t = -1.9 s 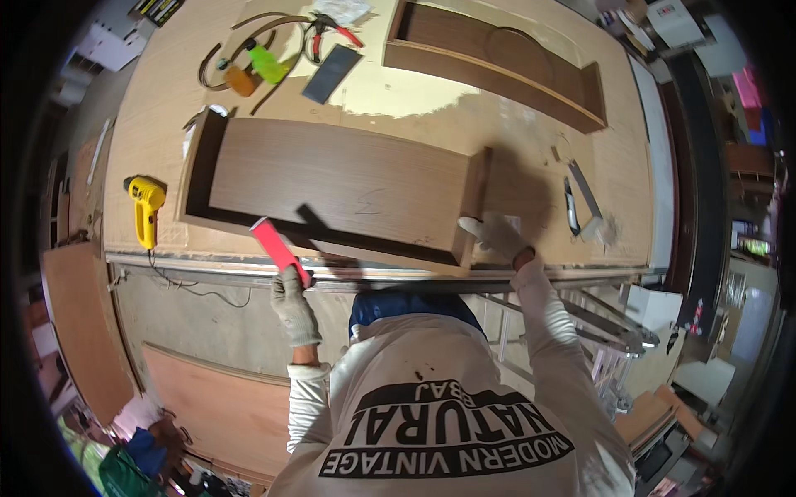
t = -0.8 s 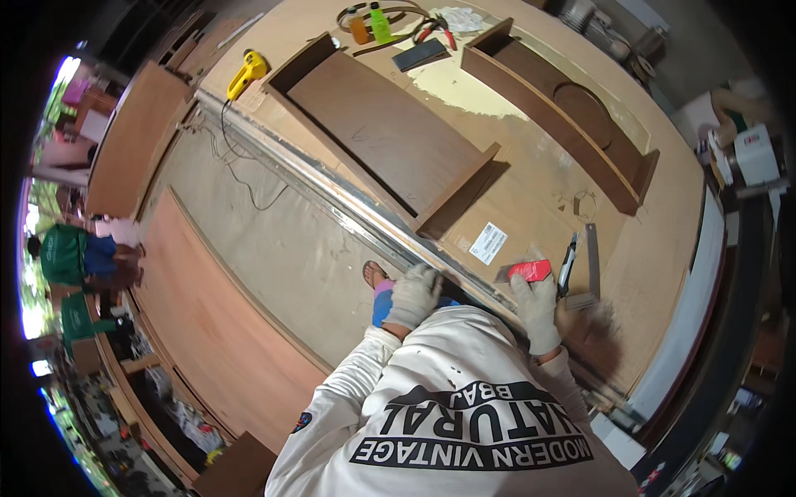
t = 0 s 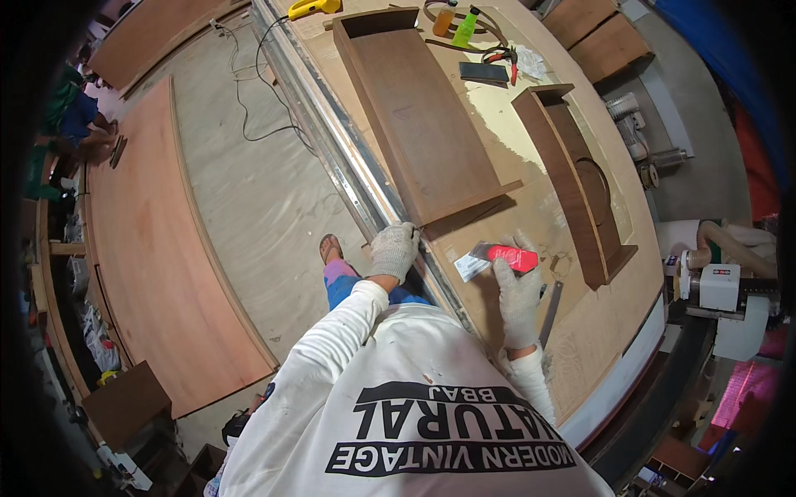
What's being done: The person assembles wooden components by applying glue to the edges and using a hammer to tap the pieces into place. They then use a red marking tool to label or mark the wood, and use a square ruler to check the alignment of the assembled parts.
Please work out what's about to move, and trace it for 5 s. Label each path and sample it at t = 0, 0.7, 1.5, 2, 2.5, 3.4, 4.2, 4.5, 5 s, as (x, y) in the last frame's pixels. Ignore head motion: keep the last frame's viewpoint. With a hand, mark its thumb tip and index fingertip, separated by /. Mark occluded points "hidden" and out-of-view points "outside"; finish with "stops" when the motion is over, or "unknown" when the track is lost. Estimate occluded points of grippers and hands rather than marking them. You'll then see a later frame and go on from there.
red-handled scraper blade: (507, 257) (479, 233) (452, 241) (449, 238) (447, 231) (444, 231) (430, 243) (432, 244) (445, 243)
left hand: (419, 232)/(410, 230) (397, 230)/(393, 223) (417, 246)/(422, 208) (417, 248)/(424, 210) (414, 248)/(424, 211) (414, 250)/(425, 213) (414, 245)/(420, 203) (414, 246)/(421, 206) (407, 224)/(425, 185)
right hand: (498, 259)/(516, 235) (471, 239)/(479, 218) (445, 250)/(456, 227) (440, 247)/(447, 225) (437, 241)/(446, 218) (435, 241)/(443, 218) (424, 241)/(429, 221) (422, 245)/(429, 225) (430, 245)/(442, 222)

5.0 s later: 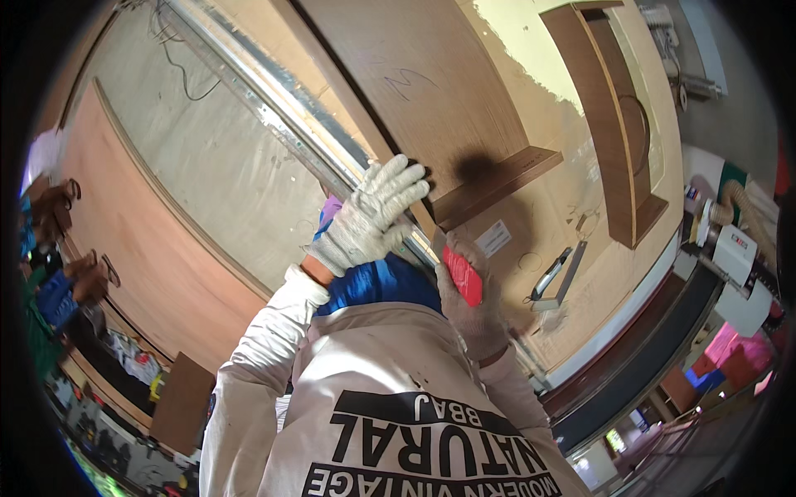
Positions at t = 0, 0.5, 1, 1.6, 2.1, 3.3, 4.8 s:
red-handled scraper blade: (460, 271) (456, 243) (451, 237) (450, 231) (461, 232) (439, 300) (470, 274)
left hand: (407, 236)/(425, 186) (497, 294)/(508, 260) (504, 257)/(505, 219) (501, 269)/(503, 236) (499, 274)/(507, 245) (433, 279)/(428, 248) (443, 261)/(431, 240)
right hand: (441, 267)/(454, 243) (457, 258)/(457, 229) (458, 254)/(466, 226) (455, 240)/(462, 217) (463, 264)/(467, 248) (429, 277)/(434, 253) (485, 304)/(492, 269)

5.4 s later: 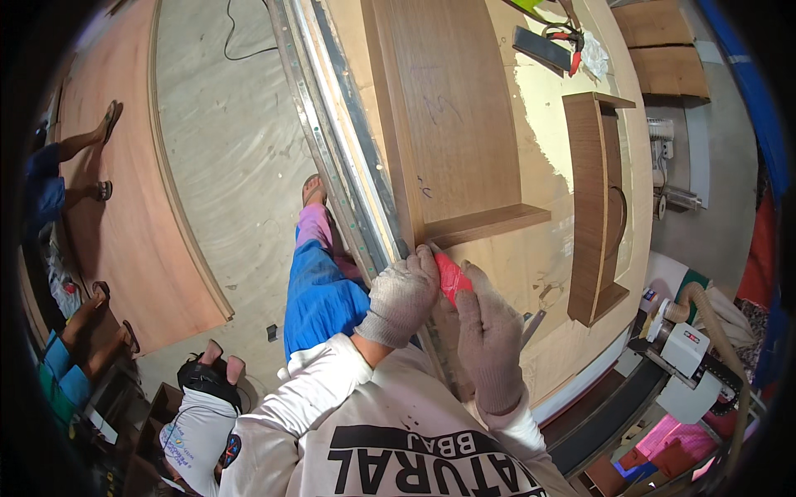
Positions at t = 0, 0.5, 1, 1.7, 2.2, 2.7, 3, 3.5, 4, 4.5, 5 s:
red-handled scraper blade: (449, 273) (449, 269) (449, 269) (448, 268) (445, 279) (446, 277) (446, 276) (446, 274) (450, 274) (449, 273) (435, 285)
left hand: (424, 273)/(420, 253) (414, 270)/(404, 266) (428, 262)/(420, 250) (423, 258)/(417, 259) (421, 260)/(414, 258) (421, 259)/(416, 261) (419, 260)/(413, 262) (412, 268)/(404, 262) (401, 276)/(395, 263) (411, 282)/(401, 262) (425, 303)/(424, 247)
right hand: (462, 295)/(467, 269) (468, 280)/(471, 255) (469, 276)/(471, 250) (470, 276)/(469, 252) (463, 293)/(465, 271) (464, 294)/(469, 270) (463, 294)/(468, 272) (452, 297)/(463, 272) (444, 314)/(465, 278) (442, 311)/(462, 272) (434, 313)/(455, 273)

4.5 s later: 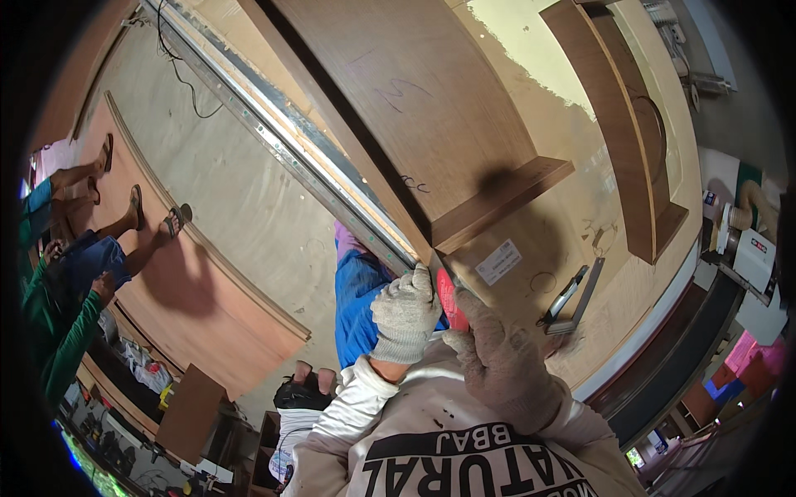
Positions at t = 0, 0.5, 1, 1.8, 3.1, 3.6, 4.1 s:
red-handled scraper blade: (449, 296) (447, 301) (437, 296) (463, 301) (462, 267) stops
left hand: (438, 285)/(422, 267) (450, 312)/(428, 260) (437, 310)/(433, 272) (455, 306)/(457, 257) (456, 264)/(442, 242) (420, 266)/(405, 250) (433, 251)/(431, 245)
right hand: (450, 338)/(462, 292) (444, 341)/(458, 292) (430, 364)/(451, 308) (462, 342)/(472, 288) (456, 308)/(453, 263) (460, 279)/(457, 237) (463, 280)/(462, 236)

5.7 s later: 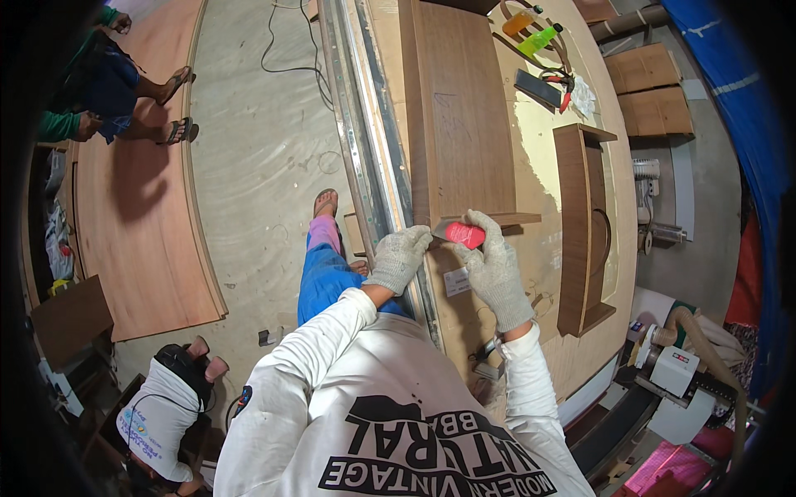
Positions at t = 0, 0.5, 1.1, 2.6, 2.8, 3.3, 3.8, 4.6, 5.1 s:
red-handled scraper blade: (460, 234) (461, 234) (460, 234) (432, 254) (427, 253) (423, 264) (445, 241) (449, 231) (421, 259)
left hand: (429, 238)/(426, 234) (443, 246)/(446, 205) (447, 236)/(447, 218) (429, 258)/(436, 247) (429, 256)/(430, 234) (415, 266)/(415, 250) (419, 260)/(420, 250) (415, 259)/(419, 246) (412, 259)/(413, 249)
right hand: (460, 245)/(472, 214) (459, 246)/(471, 214) (455, 247)/(467, 211) (426, 266)/(441, 242) (422, 269)/(429, 251) (424, 277)/(426, 261) (439, 267)/(444, 253) (441, 252)/(447, 245) (418, 282)/(423, 261)

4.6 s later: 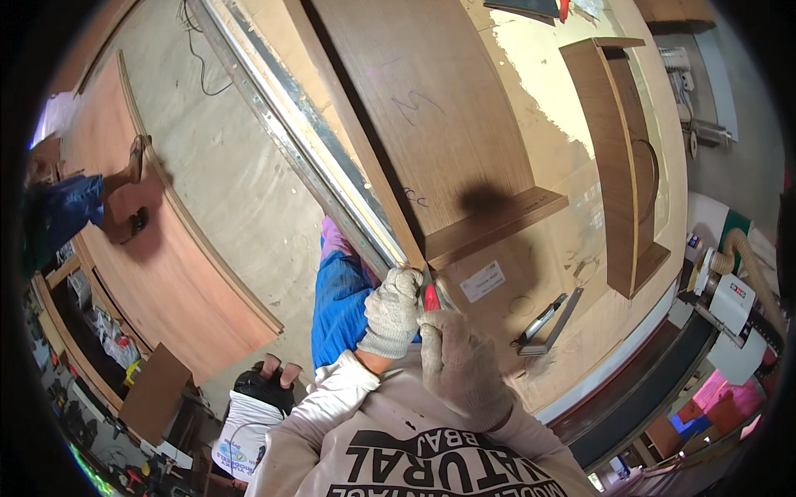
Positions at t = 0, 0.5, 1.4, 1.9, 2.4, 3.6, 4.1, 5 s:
red-handled scraper blade: (430, 296) (416, 309) (429, 293) (432, 296) (431, 294) hidden hidden hidden
left hand: (417, 292)/(417, 278) (414, 293)/(408, 289) (422, 286)/(415, 274) (416, 282)/(402, 281) (428, 270)/(423, 260) (461, 277)/(466, 247) (459, 268)/(463, 247) (433, 252)/(440, 247)
right hand: (424, 331)/(429, 319) (408, 360)/(409, 336) (432, 315)/(438, 311) (444, 293)/(447, 287) (446, 290)/(446, 279) (443, 292)/(444, 283) (448, 296)/(444, 286) (549, 325)/(554, 317)

